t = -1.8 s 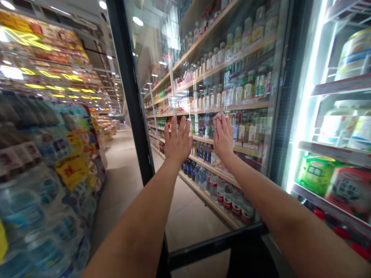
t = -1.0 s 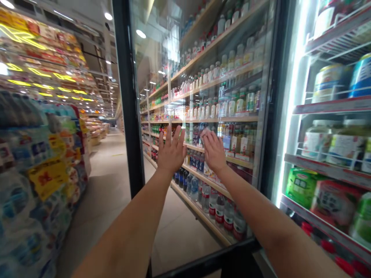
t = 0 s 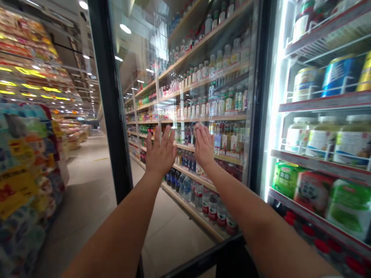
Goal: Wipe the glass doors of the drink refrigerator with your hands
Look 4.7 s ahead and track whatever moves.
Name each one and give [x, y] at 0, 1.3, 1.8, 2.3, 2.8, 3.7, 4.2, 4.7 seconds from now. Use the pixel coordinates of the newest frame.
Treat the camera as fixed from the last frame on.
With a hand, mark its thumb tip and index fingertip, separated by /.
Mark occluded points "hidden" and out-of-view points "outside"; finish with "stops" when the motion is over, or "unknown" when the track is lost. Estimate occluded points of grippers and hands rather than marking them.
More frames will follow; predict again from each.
small crumpled white wipe: [198, 127] [178, 120] [240, 131] [217, 121] [188, 107] [209, 164] [189, 161] [201, 151]
right hand: [195, 143]/[191, 130] [190, 130]/[182, 117] [233, 132]/[238, 123] unknown

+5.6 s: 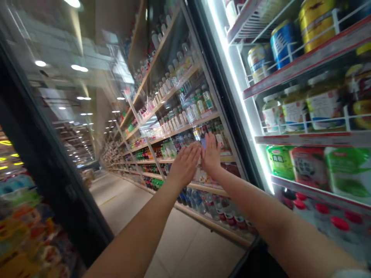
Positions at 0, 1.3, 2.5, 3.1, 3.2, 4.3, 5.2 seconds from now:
small crumpled white wipe: [196, 146] [140, 122] [124, 128] hidden hidden [152, 131] hidden
left hand: [196, 165]/[202, 150] [145, 116]/[135, 97] [126, 123]/[120, 103] [180, 148]/[183, 133] [191, 158]/[198, 144] [154, 144]/[153, 125] [164, 148]/[163, 131]
right hand: [201, 146]/[204, 133] [202, 138]/[202, 125] [202, 139]/[202, 126] [202, 139]/[202, 126] [202, 138]/[202, 125] [168, 132]/[171, 117] [169, 133]/[170, 118]

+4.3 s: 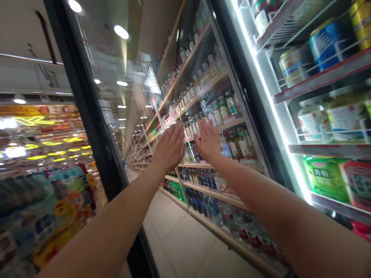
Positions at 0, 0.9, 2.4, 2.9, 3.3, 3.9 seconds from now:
small crumpled white wipe: [182, 133] hidden [160, 144] [174, 155] [181, 158] [162, 166]
left hand: [183, 145]/[184, 127] [192, 149]/[192, 133] [163, 142]/[152, 126] [174, 154]/[170, 137] [180, 155]/[172, 139] [161, 164]/[151, 147]

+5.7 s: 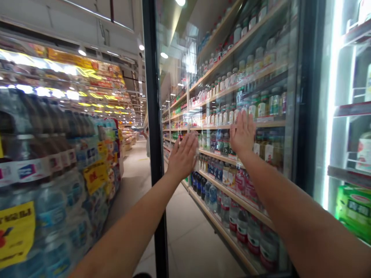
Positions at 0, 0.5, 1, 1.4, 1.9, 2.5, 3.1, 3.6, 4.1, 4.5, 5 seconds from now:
small crumpled white wipe: [196, 158] [204, 130] [205, 128] [209, 127] [206, 125] [230, 130] [216, 137] [233, 128] [228, 125] [214, 127] [234, 118]
left hand: [197, 156]/[200, 140] [203, 144]/[203, 125] [196, 152]/[195, 134] [207, 149]/[206, 132] stops
right hand: [233, 127]/[239, 112] [209, 148]/[206, 129] [210, 142]/[205, 130] [212, 142]/[209, 126] [213, 141]/[208, 127] [226, 146]/[223, 130] [221, 154]/[215, 139] [225, 145]/[224, 128] [227, 143]/[224, 127] [222, 142]/[216, 127] [228, 140]/[224, 124]

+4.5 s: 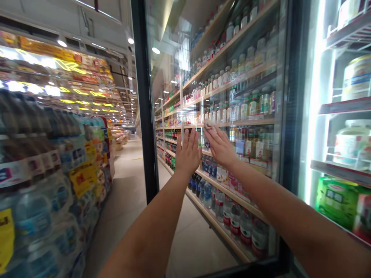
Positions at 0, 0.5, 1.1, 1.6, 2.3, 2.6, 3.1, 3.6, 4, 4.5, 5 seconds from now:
small crumpled white wipe: [208, 126] [227, 116] [224, 120] [220, 122] [252, 119] [246, 138] [231, 117] [244, 120] [217, 121] [251, 120] [210, 134]
right hand: [215, 141]/[209, 126] [221, 138]/[217, 123] [224, 136]/[222, 123] [220, 137]/[218, 124] [241, 130]/[246, 118] [238, 152]/[240, 139] [227, 132]/[225, 122] [237, 133]/[240, 116] [216, 134]/[213, 121] [240, 128]/[244, 117] [214, 148]/[206, 138]

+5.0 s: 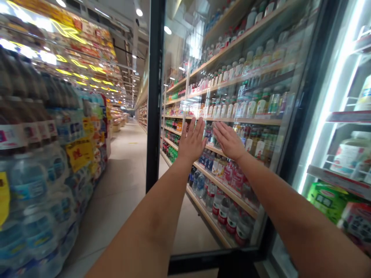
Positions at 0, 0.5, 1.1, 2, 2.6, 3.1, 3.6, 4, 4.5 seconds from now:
small crumpled white wipe: [216, 125] [236, 111] [233, 121] [237, 108] [225, 123] [214, 121] [250, 116] [220, 130] [238, 113]
right hand: [218, 140]/[211, 129] [227, 122]/[232, 110] [230, 134]/[228, 122] [229, 120]/[232, 105] [223, 139]/[219, 126] [213, 135]/[209, 120] [239, 123]/[243, 111] [220, 144]/[215, 132] [229, 126]/[233, 112]

